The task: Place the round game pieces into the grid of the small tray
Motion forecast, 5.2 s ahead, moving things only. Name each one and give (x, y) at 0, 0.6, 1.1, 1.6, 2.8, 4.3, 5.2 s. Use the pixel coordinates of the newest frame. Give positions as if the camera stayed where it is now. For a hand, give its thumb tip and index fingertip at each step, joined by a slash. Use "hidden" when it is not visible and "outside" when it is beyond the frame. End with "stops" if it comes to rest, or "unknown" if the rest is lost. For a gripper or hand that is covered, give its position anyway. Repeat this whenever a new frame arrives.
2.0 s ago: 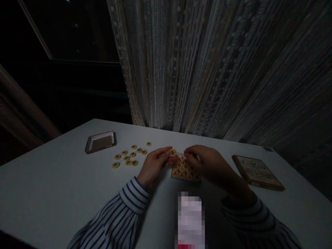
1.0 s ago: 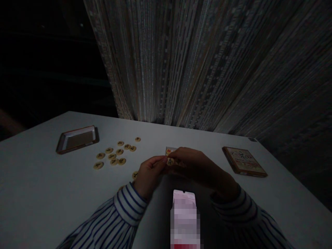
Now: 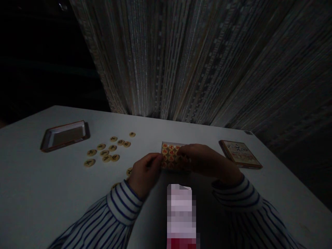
left hand: (162, 158)/(165, 158) (162, 159)/(164, 159) (162, 159)/(164, 159) (161, 159)/(164, 159) (162, 159)/(165, 160) (158, 156)/(158, 156) (145, 165)/(143, 166)
right hand: (183, 162)/(180, 158) (180, 164)/(181, 164) (181, 164)/(181, 166) (182, 164)/(180, 166) (181, 164)/(181, 166) (185, 136)/(183, 135) (177, 146)/(173, 144)

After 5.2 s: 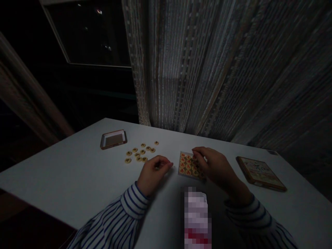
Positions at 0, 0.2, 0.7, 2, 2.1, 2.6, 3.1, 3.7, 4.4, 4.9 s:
round wooden chess piece: (140, 159) hidden hidden hidden hidden hidden (140, 153) (142, 154) (173, 148) (185, 134)
left hand: (171, 164)/(170, 165) (158, 159)/(159, 159) (144, 147)/(143, 147) (139, 163)/(141, 156) (139, 162)/(142, 156) (140, 161)/(141, 157) (140, 155)/(142, 150) (145, 157)/(144, 151) (174, 153)/(174, 144) (187, 139)/(187, 132)
right hand: (195, 153)/(192, 152) (193, 154)/(191, 154) (182, 154)/(179, 151) (165, 148)/(162, 148) (165, 149)/(162, 148) (165, 150)/(162, 148) (166, 149)/(162, 148) (181, 150)/(177, 148) (196, 148)/(191, 145) (201, 145)/(196, 143)

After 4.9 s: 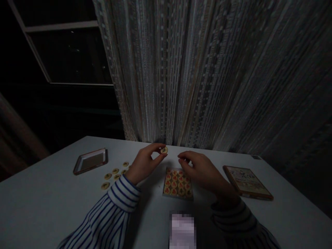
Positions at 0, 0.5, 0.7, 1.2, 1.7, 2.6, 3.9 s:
round wooden chess piece: (164, 150) (169, 154) (170, 156) (172, 156) (171, 153) (171, 156) hidden
left hand: (166, 155)/(166, 147) (170, 157)/(173, 151) (171, 159)/(173, 154) (171, 160)/(173, 154) (170, 156)/(170, 150) (169, 156)/(171, 154) (165, 168)/(167, 166)
right hand: (181, 160)/(177, 158) (181, 157)/(177, 156) (177, 159)/(174, 157) (175, 160)/(172, 155) (175, 158)/(173, 154) (173, 161)/(171, 153) (175, 184)/(175, 183)

